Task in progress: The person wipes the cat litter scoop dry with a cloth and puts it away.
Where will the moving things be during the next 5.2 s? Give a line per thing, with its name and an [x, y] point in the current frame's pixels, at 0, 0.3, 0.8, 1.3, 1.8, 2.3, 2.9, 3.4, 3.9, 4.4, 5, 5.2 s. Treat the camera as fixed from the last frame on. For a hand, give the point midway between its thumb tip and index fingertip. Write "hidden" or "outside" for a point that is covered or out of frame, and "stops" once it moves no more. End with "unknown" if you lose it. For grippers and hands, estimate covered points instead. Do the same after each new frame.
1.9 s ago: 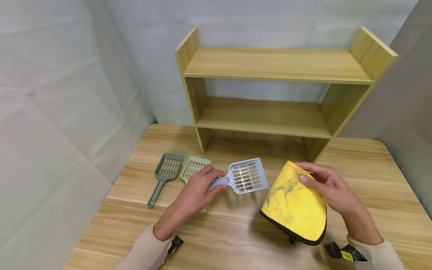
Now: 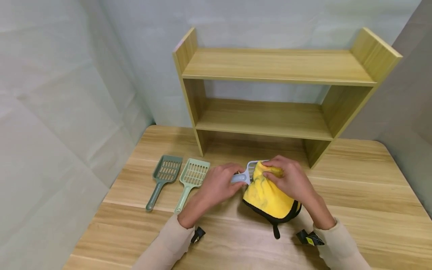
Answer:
left hand: [238, 179] [233, 177] [232, 177] [238, 181] [236, 180] [232, 177] [238, 180] [232, 176] [228, 173] [237, 178] [234, 178] [231, 175]

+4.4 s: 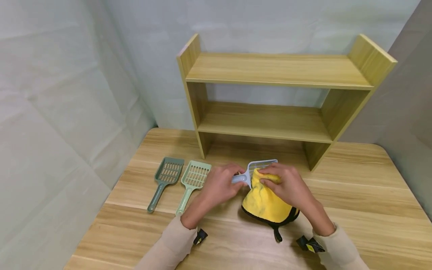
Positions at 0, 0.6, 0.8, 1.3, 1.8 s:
light blue litter scoop: [250, 175] [252, 175] [249, 172] [242, 168] [238, 161]
yellow cloth with black trim: [268, 199] [274, 199] [277, 197] [281, 192] [280, 183]
left hand: [238, 180] [235, 180] [232, 176] [225, 172] [219, 167]
right hand: [252, 178] [259, 178] [263, 175] [268, 171] [275, 160]

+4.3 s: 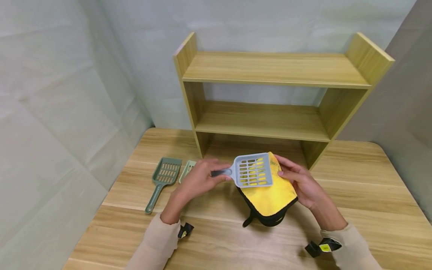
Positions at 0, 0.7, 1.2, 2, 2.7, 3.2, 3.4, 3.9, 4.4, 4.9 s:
light blue litter scoop: [245, 171] [248, 171] [241, 174] [244, 168] [242, 170] [238, 172] [240, 172] [246, 168] [243, 176] [241, 187]
yellow cloth with black trim: [269, 189] [265, 192] [272, 190] [261, 191] [267, 193] [269, 196] [268, 196] [262, 194] [272, 190] [276, 191]
left hand: [225, 174] [229, 175] [221, 176] [225, 172] [223, 176] [219, 176] [220, 176] [227, 174] [223, 180] [221, 188]
right hand: [268, 165] [264, 168] [271, 168] [263, 168] [266, 172] [269, 174] [267, 175] [263, 172] [270, 170] [273, 173]

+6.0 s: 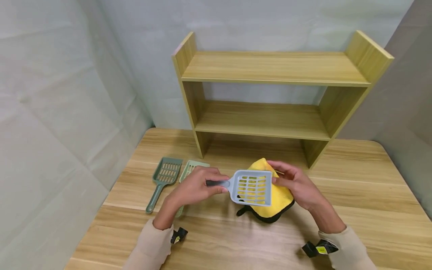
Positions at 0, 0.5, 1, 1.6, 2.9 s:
light blue litter scoop: [242, 187] [241, 187] [252, 187] [245, 187] [233, 169]
left hand: [222, 187] [222, 188] [231, 187] [225, 187] [213, 172]
right hand: [261, 173] [265, 175] [260, 173] [261, 175] [269, 181]

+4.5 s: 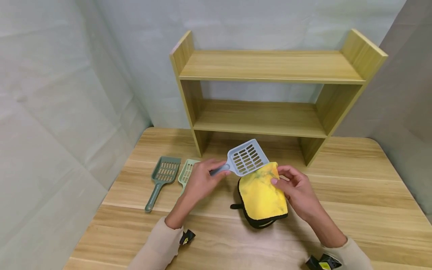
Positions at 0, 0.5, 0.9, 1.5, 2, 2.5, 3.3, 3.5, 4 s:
light blue litter scoop: [240, 161] [241, 162] [247, 160] [245, 161] [241, 164] [245, 162] [246, 160] [240, 160] [223, 150]
yellow cloth with black trim: [263, 194] [261, 194] [256, 199] [258, 200] [264, 195] [259, 196] [258, 202] [264, 201] [276, 204]
left hand: [221, 168] [222, 170] [228, 168] [227, 169] [223, 171] [226, 170] [227, 169] [221, 168] [202, 161]
right hand: [266, 178] [267, 179] [259, 184] [260, 183] [269, 177] [263, 181] [257, 184] [261, 181] [273, 179]

